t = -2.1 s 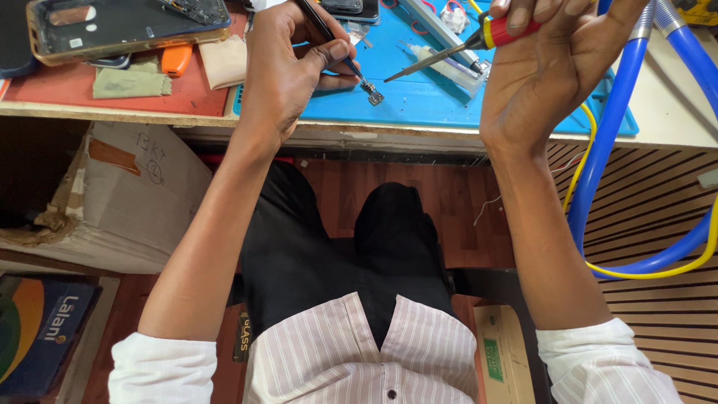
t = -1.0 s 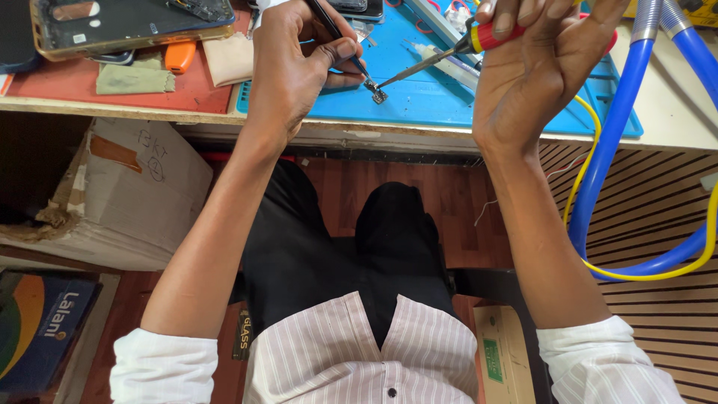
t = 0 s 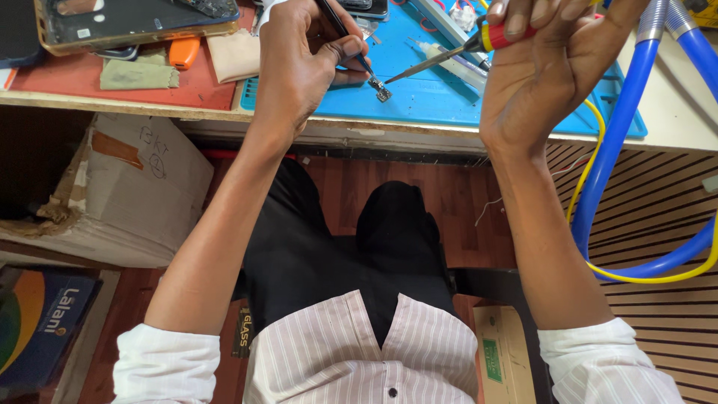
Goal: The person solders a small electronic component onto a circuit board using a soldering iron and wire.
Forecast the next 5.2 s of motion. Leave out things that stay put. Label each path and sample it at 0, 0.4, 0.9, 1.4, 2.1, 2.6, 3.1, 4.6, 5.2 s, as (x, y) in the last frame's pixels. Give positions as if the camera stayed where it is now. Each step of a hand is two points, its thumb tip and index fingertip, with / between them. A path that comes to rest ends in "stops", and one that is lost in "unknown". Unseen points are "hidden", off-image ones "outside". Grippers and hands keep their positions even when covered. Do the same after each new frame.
red and yellow soldering iron: (504, 35) (500, 35) (499, 30) (499, 29) (495, 21) (520, 19) (496, 27) (498, 28) (485, 29)
right hand: (543, 1)/outside (540, 3)/outside (534, 2)/outside (533, 2)/outside outside outside outside (527, 1)/outside outside

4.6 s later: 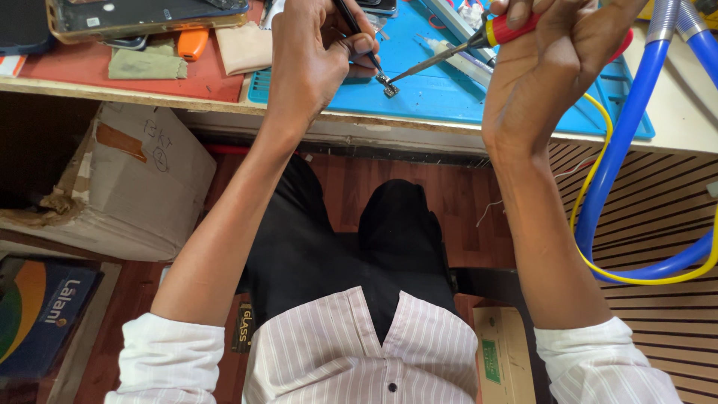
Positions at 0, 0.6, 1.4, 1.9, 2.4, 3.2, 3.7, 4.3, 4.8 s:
red and yellow soldering iron: (509, 28) (497, 28) (494, 19) (526, 21) (508, 27) (499, 25) (494, 22) (495, 25) (501, 27)
right hand: (539, 1)/outside outside outside outside outside outside outside outside outside

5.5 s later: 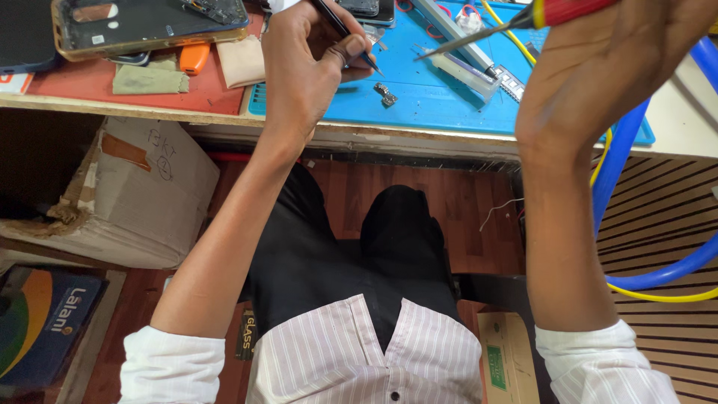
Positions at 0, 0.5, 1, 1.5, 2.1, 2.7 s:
red and yellow soldering iron: (567, 8) outside (428, 18) outside (475, 13) outside
black tweezers: (343, 30) (393, 43) (407, 44) (421, 45) stops
left hand: (359, 32)/(361, 32) outside (470, 55)/(497, 46) outside/(355, 3) (496, 69)/(502, 59) (668, 165)/(673, 151)
right hand: outside outside (500, 73)/(472, 43) (539, 85)/(527, 72) (511, 99)/(507, 48) outside

